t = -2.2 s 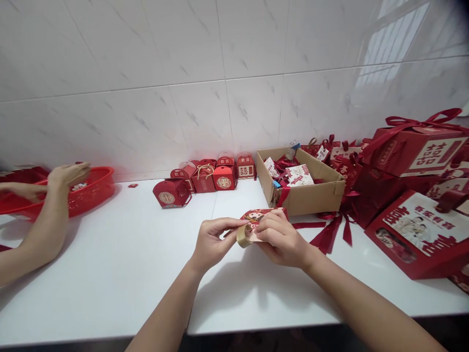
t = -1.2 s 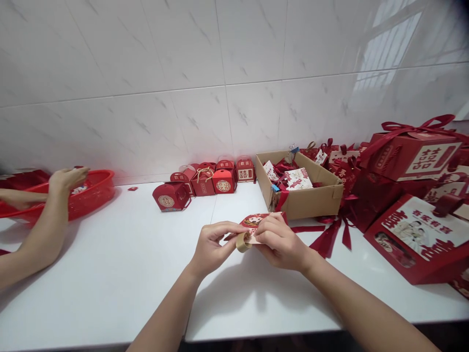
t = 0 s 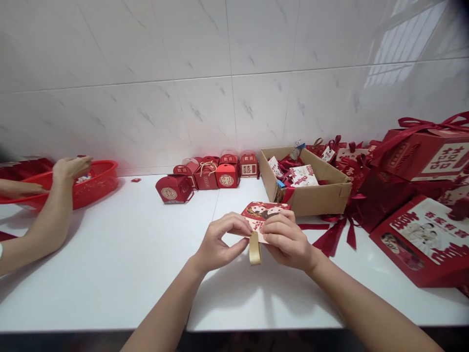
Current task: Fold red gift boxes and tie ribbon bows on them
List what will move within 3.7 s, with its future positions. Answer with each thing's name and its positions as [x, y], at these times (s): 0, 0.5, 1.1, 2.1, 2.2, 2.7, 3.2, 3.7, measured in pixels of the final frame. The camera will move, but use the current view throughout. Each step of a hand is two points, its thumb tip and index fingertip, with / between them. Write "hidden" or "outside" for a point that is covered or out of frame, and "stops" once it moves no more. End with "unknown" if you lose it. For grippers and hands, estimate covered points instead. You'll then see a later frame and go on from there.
red and cream gift box with gold handle: [260, 218] [250, 226] [248, 227] [250, 226] [249, 226] [255, 229] stops
left hand: [249, 240]/[249, 238] [245, 232]/[253, 233] [247, 235]/[254, 237] [250, 238]/[256, 240] [250, 238]/[256, 240] [249, 239]/[254, 244] [246, 241]/[247, 232] [246, 236]/[242, 232]
right hand: [264, 239]/[261, 244] [265, 235]/[253, 224] [265, 238]/[255, 236] [267, 244]/[264, 241] stops

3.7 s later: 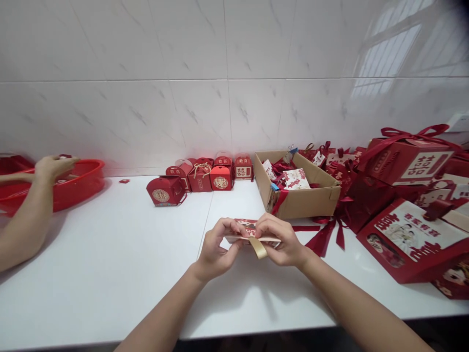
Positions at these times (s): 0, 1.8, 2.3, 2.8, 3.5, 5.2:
red and cream gift box with gold handle: [251, 230] hidden [310, 153] [318, 159] hidden hidden
red gift box with cord handle: [166, 191] [166, 191] [166, 191] [166, 191] [166, 191] [237, 215]
left hand: [242, 239]/[238, 235] [232, 214]/[226, 200] [235, 215]/[228, 201] [238, 216]/[230, 202] [241, 218]/[233, 204] [219, 215]/[217, 213]

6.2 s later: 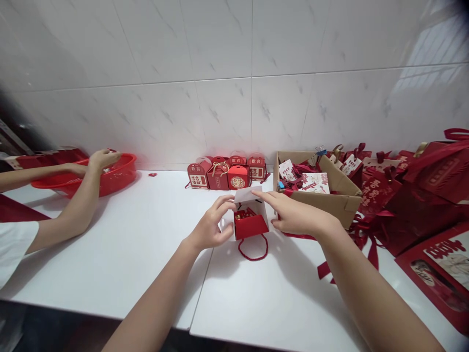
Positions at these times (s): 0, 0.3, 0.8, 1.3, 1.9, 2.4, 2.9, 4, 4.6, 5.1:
red gift box with cord handle: [250, 219] [249, 220] [249, 221] [251, 228] [255, 236] [256, 240] [262, 242] [250, 240] [252, 245] [254, 248]
long red satin ribbon: [292, 235] [292, 235] [292, 235] [292, 235] [292, 235] [292, 235] [301, 235] [398, 221] [299, 268] [301, 264]
left hand: [227, 224]/[240, 208] [227, 227]/[239, 198] [227, 227]/[239, 197] [229, 219]/[241, 211] [243, 219]/[234, 197] [249, 222]/[254, 210] [263, 236]/[260, 220] [246, 226]/[249, 223] [253, 234]/[257, 221] [258, 237]/[260, 227]
right hand: [280, 221]/[252, 194] [282, 226]/[257, 230] [280, 228]/[263, 231] [275, 219]/[261, 204] [271, 213]/[266, 198] [269, 226]/[273, 217] [311, 239]/[308, 231] [363, 209]/[371, 226] [281, 213]/[302, 224] [285, 221]/[310, 234]

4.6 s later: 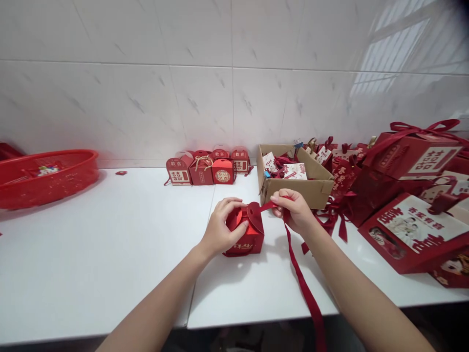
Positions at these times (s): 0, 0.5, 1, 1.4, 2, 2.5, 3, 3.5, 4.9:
red gift box with cord handle: [245, 232] [248, 234] [248, 236] [252, 239] [247, 240] [246, 238] [248, 237] [245, 236] [245, 245]
long red satin ribbon: [290, 244] [292, 241] [287, 242] [287, 244] [290, 243] [274, 246] [266, 221] [261, 235] [263, 242]
left hand: [245, 222]/[248, 209] [251, 224]/[251, 215] [250, 224]/[255, 219] [252, 223]/[257, 223] [244, 213]/[246, 218] [231, 204]/[232, 202] [254, 230]/[253, 210] [224, 199]/[224, 208] [223, 196]/[224, 202]
right hand: [271, 198]/[290, 207] [275, 205]/[298, 215] [270, 210]/[291, 219] [269, 215]/[291, 221] [271, 206]/[285, 224] [250, 201]/[240, 205] [293, 145]/[288, 144] [240, 195]/[244, 198] [270, 210]/[277, 218]

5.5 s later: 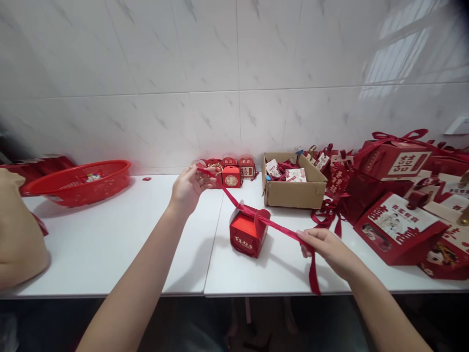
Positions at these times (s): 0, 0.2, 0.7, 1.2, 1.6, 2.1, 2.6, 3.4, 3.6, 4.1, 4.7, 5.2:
long red satin ribbon: [264, 220] [264, 218] [254, 213] [254, 214] [264, 207] [264, 204] [260, 198] [261, 187] [262, 184] [243, 186] [252, 162] [246, 188]
left hand: [199, 165]/[201, 169] [194, 167]/[196, 170] [187, 152]/[188, 159] [226, 161]/[223, 157] [234, 159]/[233, 156] [235, 147]/[225, 136] [245, 145]/[243, 142] [254, 157]/[249, 119] [255, 168]/[257, 161] [245, 168]/[245, 167] [245, 165]/[245, 158] [206, 182]/[209, 174]
right hand: [297, 232]/[308, 252] [307, 220]/[315, 235] [302, 197]/[302, 198] [293, 175]/[286, 169] [275, 148]/[269, 153] [269, 147]/[265, 153] [255, 150]/[252, 156] [253, 145]/[254, 153] [258, 148]/[254, 158] [258, 166]/[262, 181] [260, 155]/[256, 164] [289, 184]/[286, 188]

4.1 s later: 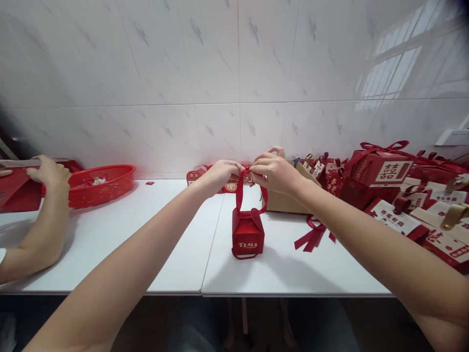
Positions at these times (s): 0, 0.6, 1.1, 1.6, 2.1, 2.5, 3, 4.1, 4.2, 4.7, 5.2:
long red satin ribbon: [240, 190] [249, 168] [244, 192] [248, 221] [250, 220] [250, 221] [249, 221] [258, 219] [258, 217] [262, 213] [252, 219]
left hand: [243, 173]/[243, 173] [242, 171]/[243, 164] [207, 185]/[210, 178] [188, 229]/[189, 225] [241, 219]/[240, 212] [247, 220]/[240, 208] [243, 212]/[237, 226] [247, 220]/[237, 208] [252, 214]/[246, 202] [261, 209]/[262, 200] [241, 216]/[233, 227]
right hand: [254, 171]/[258, 185] [256, 162]/[252, 170] [283, 189]/[281, 193] [321, 230]/[325, 238] [267, 218]/[264, 211] [258, 222]/[254, 213] [260, 216]/[270, 230] [277, 214]/[271, 213] [271, 211]/[265, 207] [258, 219]/[255, 218] [256, 218]/[250, 218]

